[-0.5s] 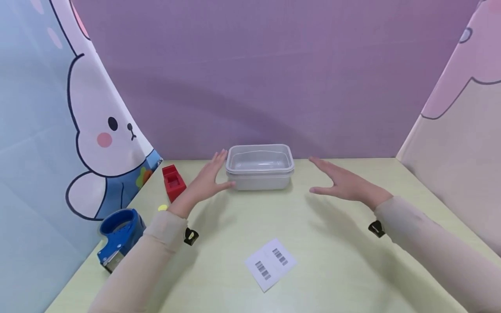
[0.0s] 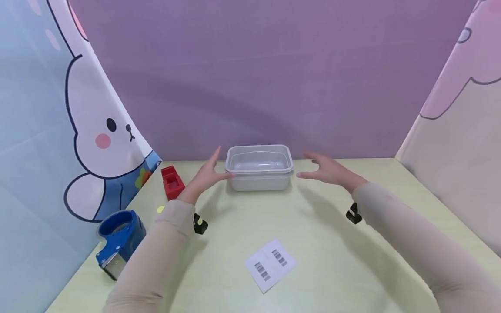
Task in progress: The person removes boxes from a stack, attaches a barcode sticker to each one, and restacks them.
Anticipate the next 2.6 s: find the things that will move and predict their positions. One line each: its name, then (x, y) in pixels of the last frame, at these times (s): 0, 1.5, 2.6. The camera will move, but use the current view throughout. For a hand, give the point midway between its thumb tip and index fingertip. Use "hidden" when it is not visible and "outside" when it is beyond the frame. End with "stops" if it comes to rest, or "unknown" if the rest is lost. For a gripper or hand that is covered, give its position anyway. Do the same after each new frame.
white plastic box: (259, 162) (259, 163) (267, 149)
left hand: (225, 159) (236, 173) (233, 173)
right hand: (299, 163) (288, 161) (302, 146)

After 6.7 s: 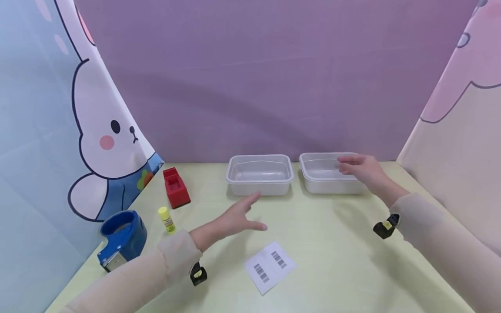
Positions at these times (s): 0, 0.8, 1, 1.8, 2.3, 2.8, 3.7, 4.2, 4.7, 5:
white barcode sticker: (279, 259) (279, 259) (279, 259) (281, 251) (285, 241) (286, 241) (277, 234) (278, 218) (272, 208) (268, 205)
white barcode sticker: (261, 273) (261, 273) (261, 272) (262, 262) (264, 251) (265, 250) (257, 242) (253, 254) stops
white sticker backing sheet: (270, 267) (270, 267) (271, 266) (272, 258) (275, 247) (276, 246) (267, 239) (263, 250) stops
left hand: (261, 208) (263, 254) (262, 259) (263, 245) (267, 234) (268, 234) (259, 230) (257, 240) (262, 227) (257, 211)
right hand: (336, 163) (292, 199) (283, 213) (270, 239) (270, 231) (269, 231) (276, 224) (284, 206) (282, 201) (279, 200)

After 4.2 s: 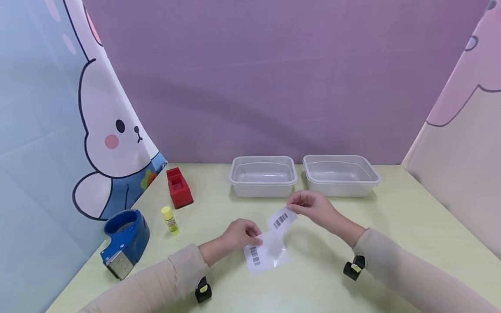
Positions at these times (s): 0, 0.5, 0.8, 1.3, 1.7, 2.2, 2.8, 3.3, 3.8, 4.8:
white barcode sticker: (281, 220) (275, 209) (271, 207) (267, 200) (263, 196) (262, 194) stops
left hand: (259, 241) (265, 228) (260, 213) (255, 202) (252, 197) (251, 195) (250, 192) (254, 194) stops
right hand: (287, 208) (285, 203) (282, 202) (277, 199) (272, 199) (270, 195) (269, 193) (269, 193) (272, 193) (267, 195)

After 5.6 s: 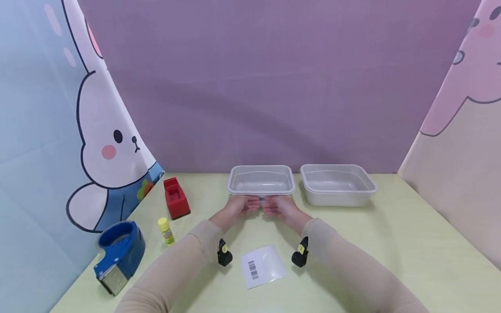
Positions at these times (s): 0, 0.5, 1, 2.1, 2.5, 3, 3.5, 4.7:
white barcode sticker: (253, 270) (253, 270) (253, 270) (254, 275) (257, 269) (260, 267) (265, 266) (275, 236)
white sticker backing sheet: (263, 267) (263, 267) (263, 267) (263, 273) (267, 267) (270, 266) (273, 264) (260, 267)
left hand: (252, 203) (251, 202) (248, 206) (245, 263) (249, 257) (254, 249) (257, 250) (244, 254)
right hand: (266, 201) (267, 202) (269, 206) (257, 245) (255, 248) (257, 248) (258, 249) (284, 226)

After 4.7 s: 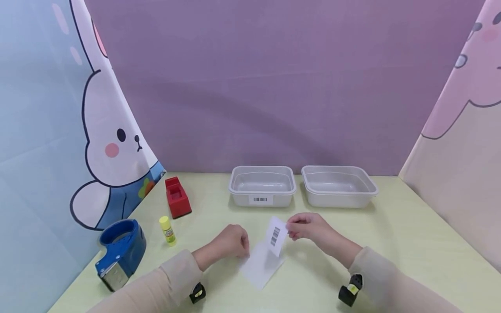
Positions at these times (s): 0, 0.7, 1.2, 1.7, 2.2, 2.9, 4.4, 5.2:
white barcode sticker: (276, 237) (297, 210) (326, 202) (340, 208) (343, 205) (342, 203) stops
left hand: (245, 254) (289, 221) (314, 208) (329, 212) stops
right hand: (285, 227) (307, 214) (329, 211) (344, 217) (347, 213) (346, 207) (350, 202) (347, 208)

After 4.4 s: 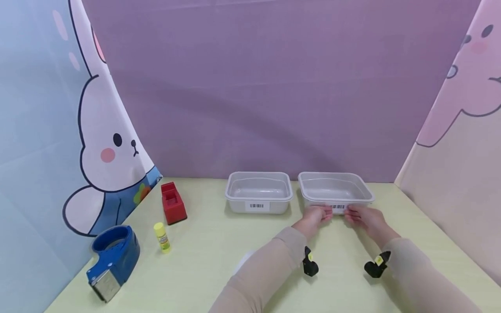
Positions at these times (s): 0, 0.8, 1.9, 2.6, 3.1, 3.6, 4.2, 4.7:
white plastic box: (335, 192) (335, 192) (335, 192) (335, 192) (335, 192) (335, 193) (331, 172) (307, 168)
white barcode sticker: (338, 208) (337, 207) (337, 207) (337, 207) (337, 207) (336, 207) (328, 183) (304, 179)
left hand: (329, 212) (328, 215) (327, 212) (281, 179) (236, 177) (226, 185) stops
right hand: (346, 209) (343, 214) (352, 206) (367, 177) (369, 186) (371, 193) (367, 176) unknown

